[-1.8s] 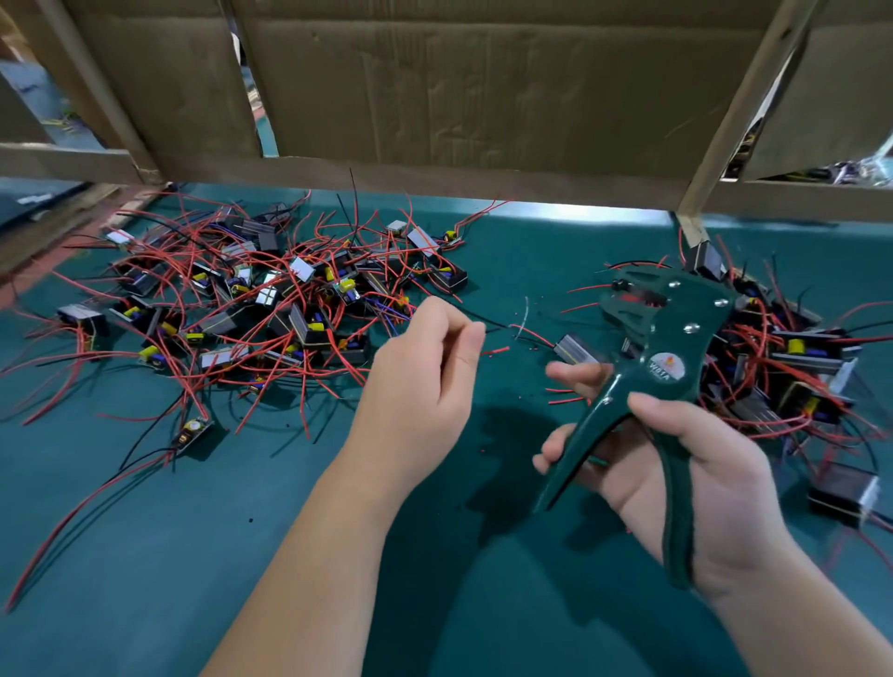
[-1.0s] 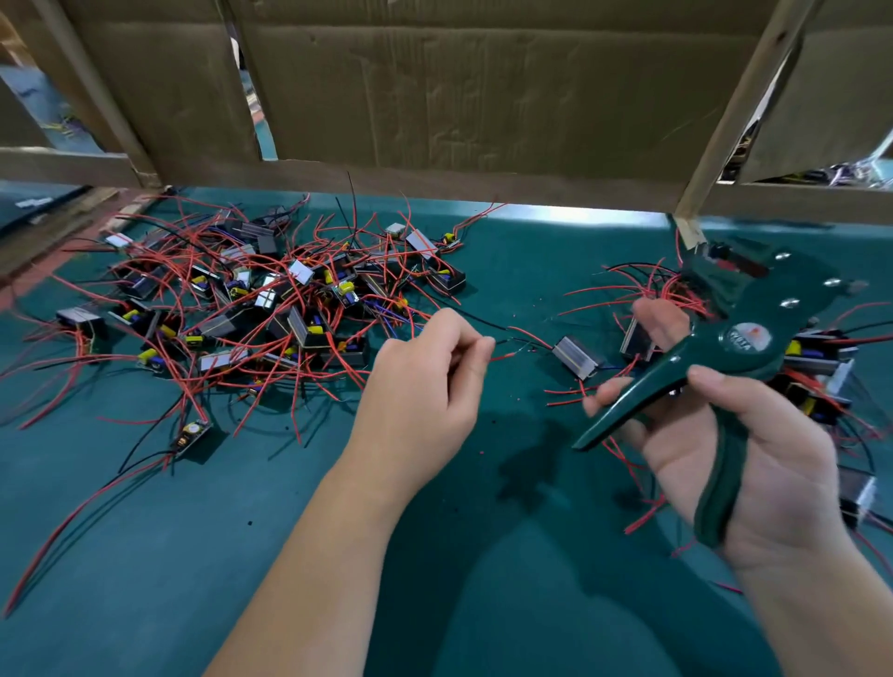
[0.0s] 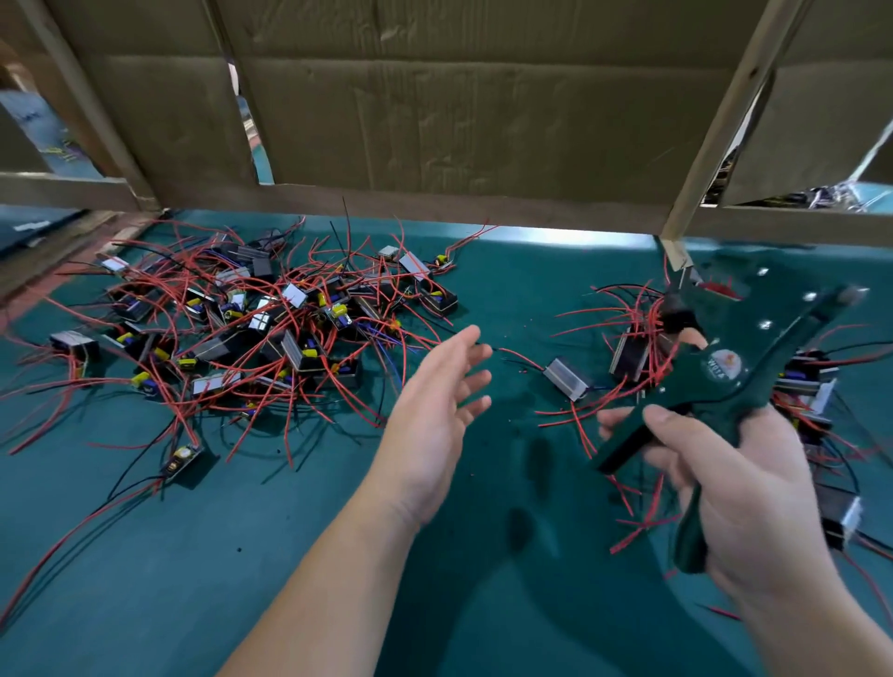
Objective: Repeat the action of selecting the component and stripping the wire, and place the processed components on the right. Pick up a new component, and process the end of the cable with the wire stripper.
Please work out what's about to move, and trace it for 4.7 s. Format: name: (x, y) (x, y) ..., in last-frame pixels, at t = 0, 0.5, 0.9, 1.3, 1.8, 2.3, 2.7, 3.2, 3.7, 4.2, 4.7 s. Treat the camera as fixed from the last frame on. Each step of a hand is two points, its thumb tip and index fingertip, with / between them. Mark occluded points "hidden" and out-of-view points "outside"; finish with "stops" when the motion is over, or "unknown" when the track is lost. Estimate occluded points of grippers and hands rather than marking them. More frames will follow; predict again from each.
green wire stripper: (717, 368) (661, 395) (702, 379) (659, 391) (630, 403) (628, 403) (629, 400) (627, 401) (648, 398) (647, 398) (636, 400)
silver-sided wired module: (565, 378) (569, 380) (612, 371) hidden hidden hidden hidden hidden hidden hidden hidden
black wired module: hidden hidden hidden hidden hidden (284, 257) (252, 212) (262, 148) (433, 302) (487, 351) (471, 401)
left hand: (474, 344)/(488, 328) (534, 419)/(555, 386) (567, 419)/(612, 380) (309, 325)/(318, 306) (295, 349)/(269, 329) (300, 284)/(289, 241) (262, 216)/(237, 211) (230, 134)/(287, 144) (415, 287)/(448, 302) (494, 347)/(510, 352) (472, 394)/(484, 394)
right hand: (647, 412)/(641, 383) (607, 444)/(599, 360) (657, 426)/(620, 353) (623, 443)/(592, 378) (596, 461)/(563, 391) (600, 454)/(567, 402) (604, 450)/(570, 392) (608, 452)/(567, 391) (641, 465)/(570, 396) (638, 457)/(560, 402) (631, 454)/(558, 396)

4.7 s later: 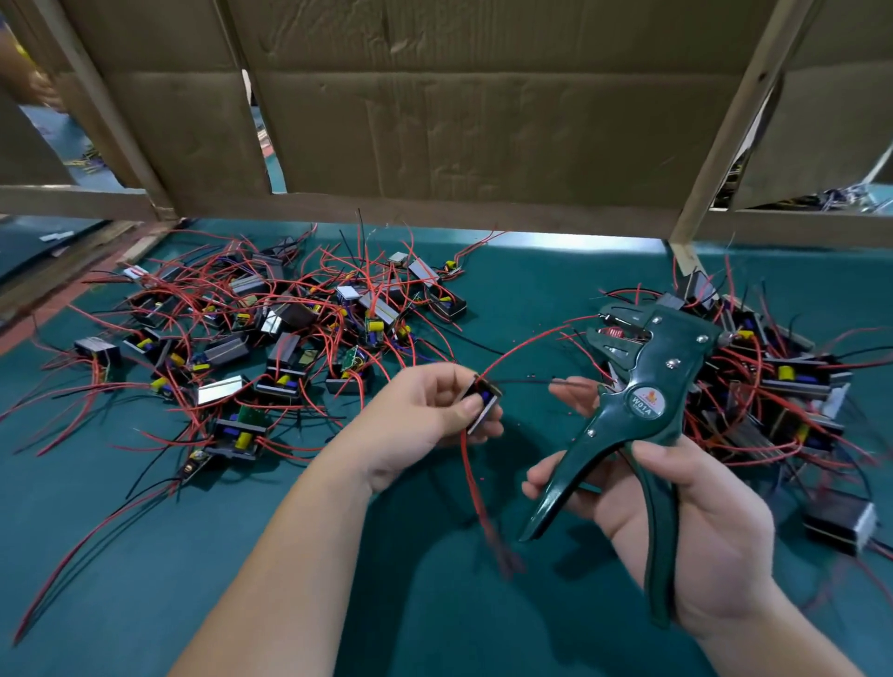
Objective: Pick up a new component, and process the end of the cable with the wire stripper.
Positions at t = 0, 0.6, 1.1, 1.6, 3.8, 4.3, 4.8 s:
green wire stripper: (643, 403) (643, 397) (631, 403) (638, 400) hidden hidden (580, 448)
black wired module: (480, 405) (444, 390) (471, 418) hidden hidden hidden hidden
left hand: (481, 398)/(493, 397) (482, 370)/(491, 392) (454, 350)/(484, 355) (529, 395)/(538, 344) (492, 382)/(478, 417) (482, 393)/(464, 431) (481, 390)/(470, 428)
right hand: (638, 456)/(566, 400) (640, 448)/(559, 388) (620, 450)/(551, 392) (622, 445)/(552, 388) unknown

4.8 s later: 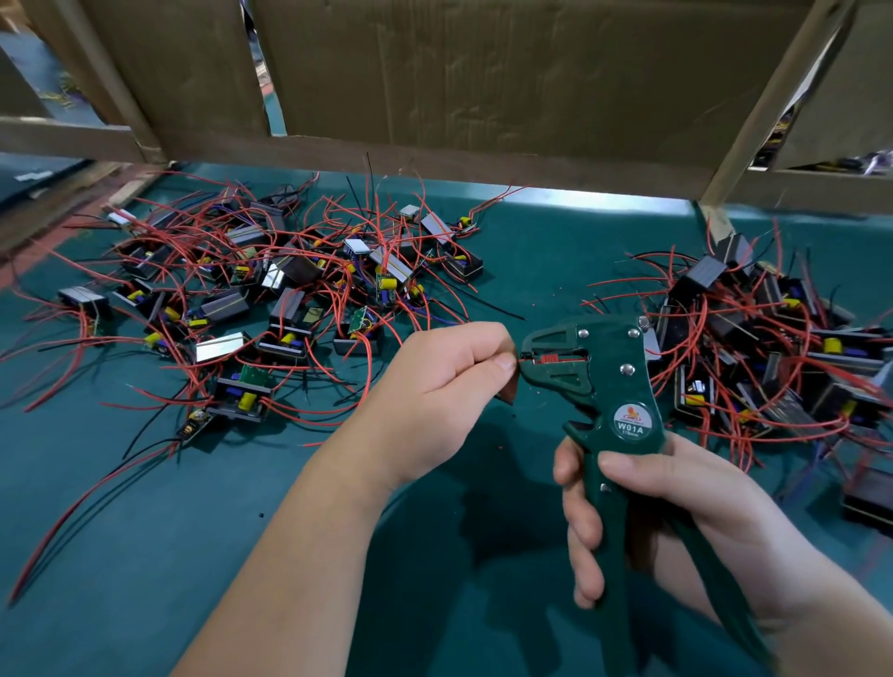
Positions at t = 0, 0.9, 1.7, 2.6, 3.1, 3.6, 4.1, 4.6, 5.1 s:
green wire stripper: (627, 420) (633, 394) (630, 392) (623, 384) (644, 373) (664, 362) (684, 352) (645, 366) (701, 348)
left hand: (511, 354)/(498, 395) (479, 328)/(481, 363) (486, 319)/(490, 342) (503, 307)/(501, 329) unknown
right hand: (607, 461)/(555, 472) (647, 449)/(563, 442) (584, 436)/(538, 436) (640, 403)/(522, 410) unknown

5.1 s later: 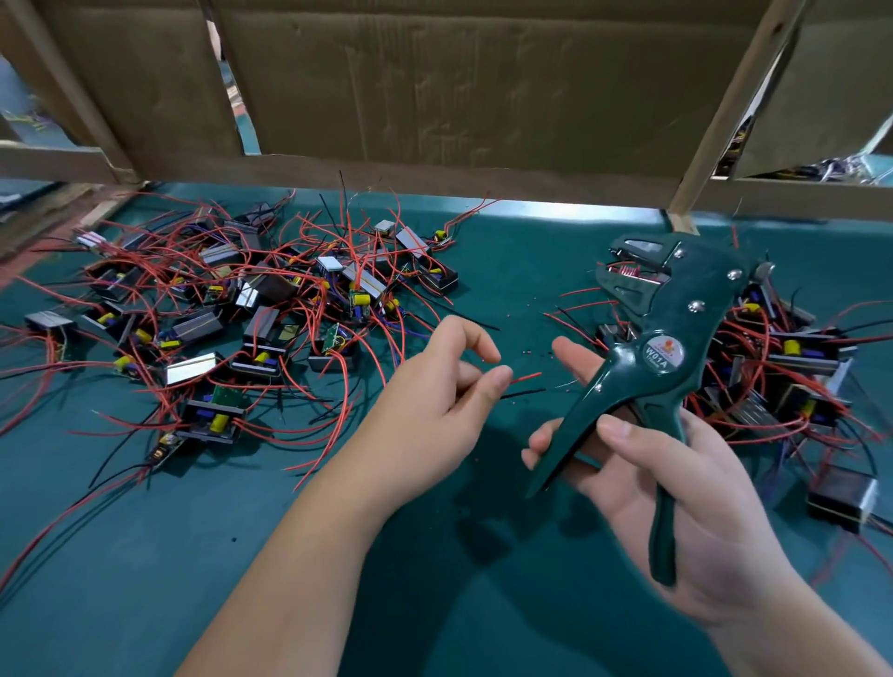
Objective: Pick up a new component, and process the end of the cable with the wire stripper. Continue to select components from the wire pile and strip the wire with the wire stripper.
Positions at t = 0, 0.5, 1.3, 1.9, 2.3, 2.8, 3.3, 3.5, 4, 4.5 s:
green wire stripper: (659, 356) (669, 344) (646, 353) (558, 394) (695, 313) (710, 317) (705, 322) (704, 325) (698, 330) (684, 342)
black wired module: hidden hidden hidden (491, 415) (641, 293) hidden hidden hidden hidden hidden
small green circuit board with red wires: hidden hidden hidden hidden hidden hidden (370, 330) (370, 298) (355, 403) (355, 403)
left hand: (510, 370)/(495, 365) (451, 343)/(469, 349) (465, 360)/(478, 363) (439, 287)/(506, 287) (379, 296)/(446, 273) (428, 358)/(413, 299) (383, 334)/(372, 296) (386, 301)/(359, 273) (262, 303)/(257, 247) (309, 350)/(274, 332)
right hand: (594, 427)/(558, 356) (627, 431)/(574, 356) (588, 430)/(559, 358) (571, 515)/(474, 417) (625, 413)/(615, 360) (654, 396)/(650, 362) (648, 396)/(638, 352) (655, 401)/(639, 346) (655, 407)/(640, 337) (650, 427)/(622, 340)

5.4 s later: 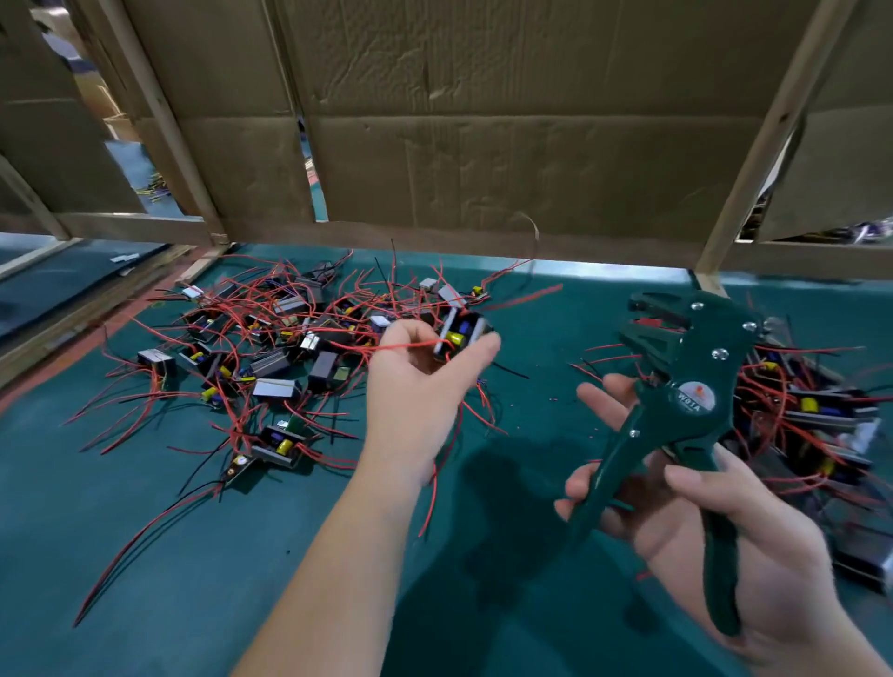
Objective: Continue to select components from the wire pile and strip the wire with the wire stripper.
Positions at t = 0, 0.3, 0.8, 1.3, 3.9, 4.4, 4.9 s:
green wire stripper: (689, 401) (663, 407) (620, 423) (640, 411) hidden (610, 452) (602, 458)
black wired module with yellow and blue parts: (460, 332) (538, 402) hidden hidden hidden hidden hidden
left hand: (501, 342)/(441, 342) (578, 423)/(522, 397) (564, 375)/(586, 400) (569, 419)/(563, 440) (515, 388)/(522, 422) (518, 397)/(522, 427) (511, 406)/(517, 436)
right hand: (684, 508)/(591, 394) (612, 493)/(583, 404) (585, 514)/(543, 451) (605, 492)/(568, 403) unknown

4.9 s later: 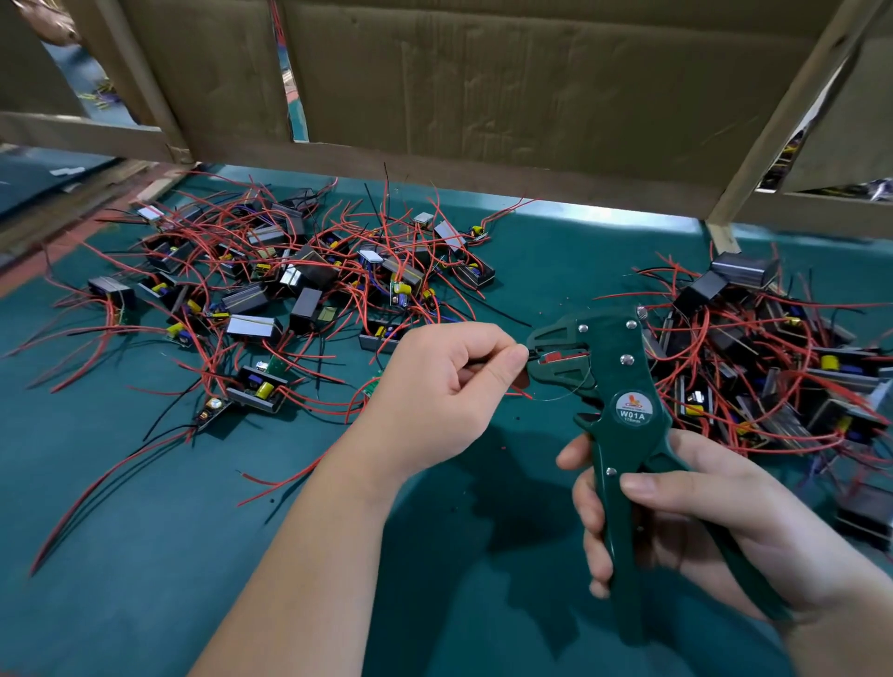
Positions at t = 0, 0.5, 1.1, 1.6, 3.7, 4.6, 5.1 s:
green wire stripper: (628, 410) (626, 413) (640, 384) (690, 367) hidden (717, 356) (654, 369)
left hand: (521, 352)/(525, 385) (520, 355)/(520, 391) (523, 356)/(520, 388) (487, 325)/(488, 361) unknown
right hand: (622, 499)/(557, 465) (621, 496)/(572, 477) (621, 406)/(599, 460) (711, 416)/(625, 425) unknown

